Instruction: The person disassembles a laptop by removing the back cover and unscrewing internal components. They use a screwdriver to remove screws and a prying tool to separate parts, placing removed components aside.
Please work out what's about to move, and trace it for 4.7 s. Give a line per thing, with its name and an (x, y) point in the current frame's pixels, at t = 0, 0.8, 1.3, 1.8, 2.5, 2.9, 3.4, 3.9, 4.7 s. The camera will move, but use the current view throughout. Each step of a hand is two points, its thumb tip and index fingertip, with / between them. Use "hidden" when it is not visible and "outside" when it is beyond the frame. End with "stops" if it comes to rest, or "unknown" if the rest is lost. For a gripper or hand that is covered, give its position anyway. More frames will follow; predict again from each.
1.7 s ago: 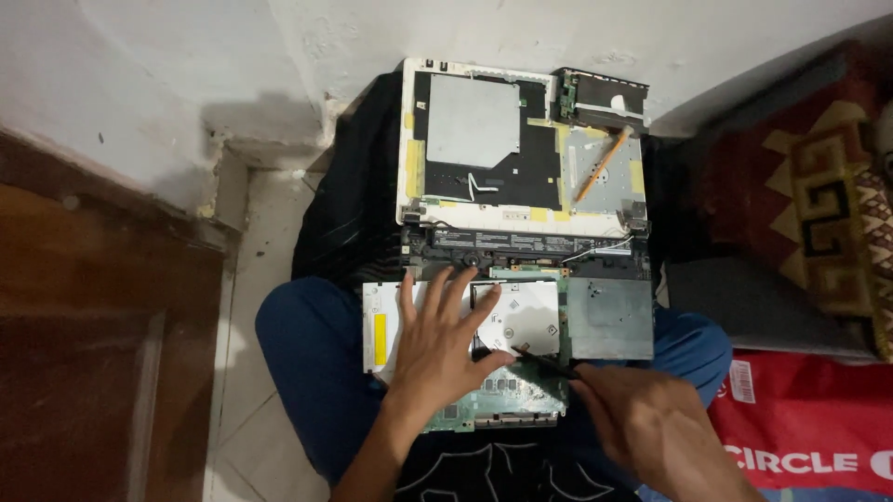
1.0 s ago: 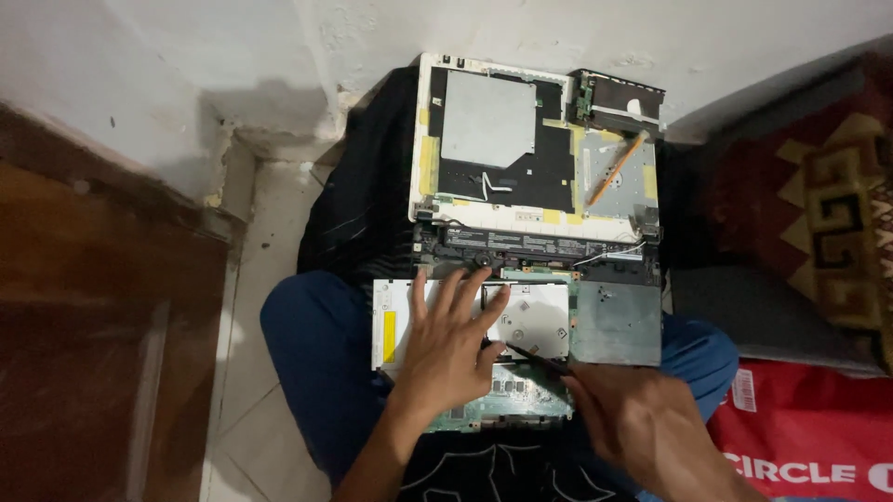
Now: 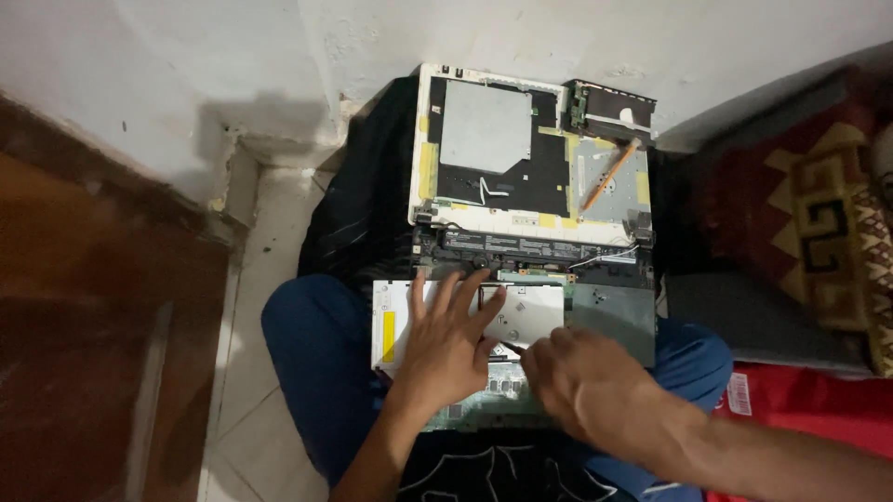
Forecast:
thin black prying tool: (513, 347) (501, 343) hidden hidden hidden hidden (556, 341) (591, 348) (653, 366)
left hand: (492, 343)/(503, 295) (495, 345)/(518, 303) (509, 349)/(510, 361) (526, 345)/(528, 343) (531, 347)/(538, 343) (540, 346)/(544, 340) (503, 350)/(513, 333) (524, 351)/(527, 333) (634, 332)/(623, 333)
right hand: (550, 381)/(548, 379) (546, 371)/(545, 387) (529, 359)/(509, 347) (529, 347)/(554, 351) (542, 357)/(567, 354) (548, 348)/(561, 345) (587, 339)/(596, 346) (618, 366)/(608, 352) (684, 395)/(673, 380)

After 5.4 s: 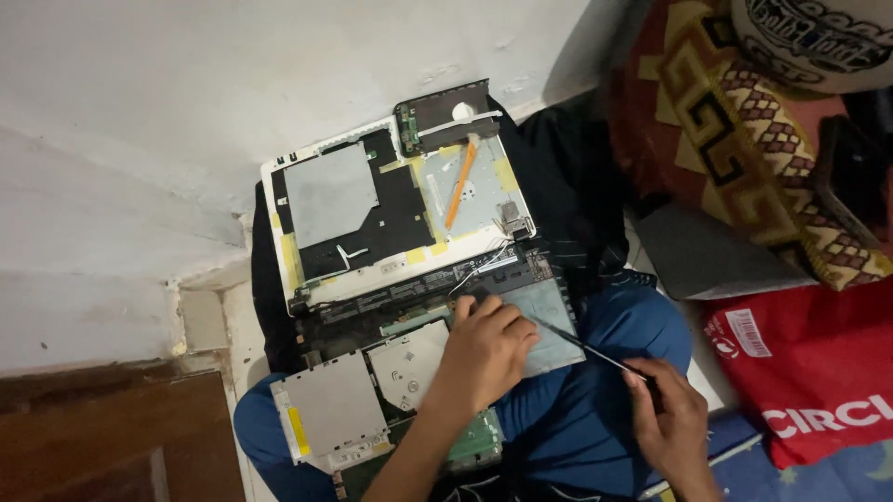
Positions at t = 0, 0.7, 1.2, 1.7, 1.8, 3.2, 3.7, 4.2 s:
thin black prying tool: (590, 349) (569, 351) (433, 415) (438, 416) (433, 419) (429, 400) stops
left hand: (536, 332)/(529, 335) (421, 367)/(413, 350) (416, 419)/(407, 382) (417, 419)/(411, 380) (416, 419)/(411, 381) (412, 418)/(413, 387) (399, 402)/(411, 386) (398, 400)/(410, 388)
right hand: (627, 376)/(622, 364) (610, 382)/(606, 370) (464, 437)/(456, 422) (462, 436)/(466, 428) (457, 437)/(460, 434) (452, 403)/(469, 389) (444, 411)/(460, 398) (465, 413)/(470, 416)

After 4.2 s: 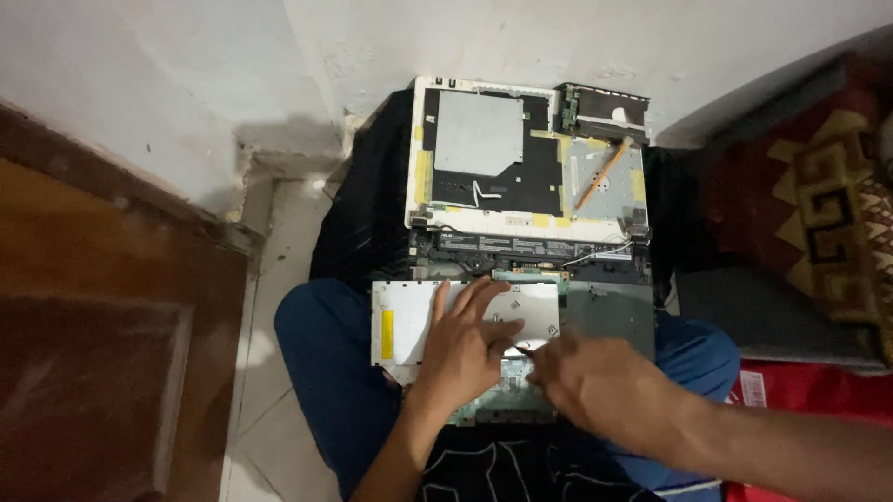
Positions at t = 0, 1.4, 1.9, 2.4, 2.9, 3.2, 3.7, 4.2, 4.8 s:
left hand: (509, 341)/(524, 335) (504, 349)/(516, 344) (534, 347)/(530, 352) (537, 353)/(532, 348) (542, 354)/(542, 346) (511, 354)/(521, 338) (512, 342)/(521, 330) (508, 340)/(517, 333) (501, 338)/(528, 323)
right hand: (564, 374)/(564, 378) (560, 353)/(522, 332) (548, 353)/(565, 342) (544, 356)/(563, 350) (555, 347)/(576, 357) (549, 342)/(563, 349) (558, 353)/(552, 352) (550, 356)/(541, 339) (554, 349)/(531, 324)

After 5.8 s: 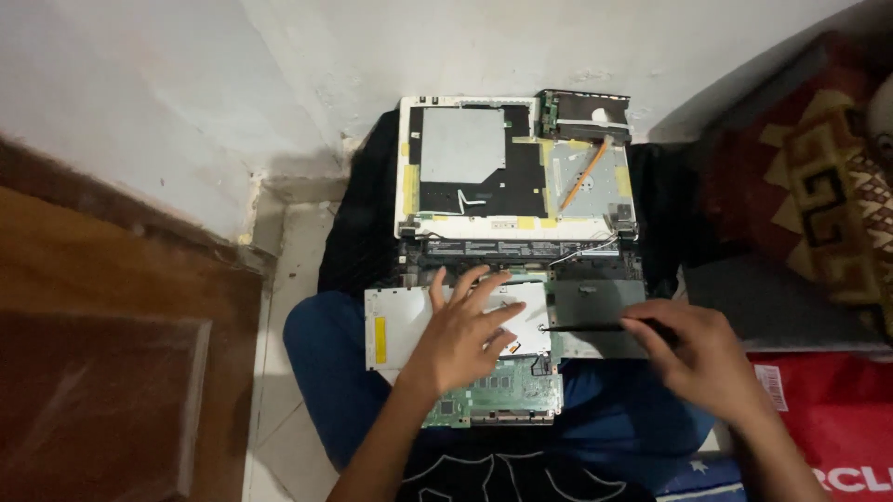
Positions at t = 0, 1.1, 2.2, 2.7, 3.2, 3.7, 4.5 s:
thin black prying tool: (600, 328) (708, 360) (556, 244) (544, 240) (516, 257) (505, 265) (501, 267)
left hand: (512, 338)/(523, 313) (626, 329)/(621, 322) (514, 369)/(491, 290) (517, 361)/(487, 286) (516, 362)/(482, 282) (512, 366)/(484, 284) (511, 364)/(490, 310)
right hand: (629, 331)/(622, 322) (725, 362)/(716, 355) (577, 260)/(570, 240) (572, 252)/(564, 237) (540, 260)/(537, 250) (526, 273)/(529, 256) (537, 280)/(538, 258)

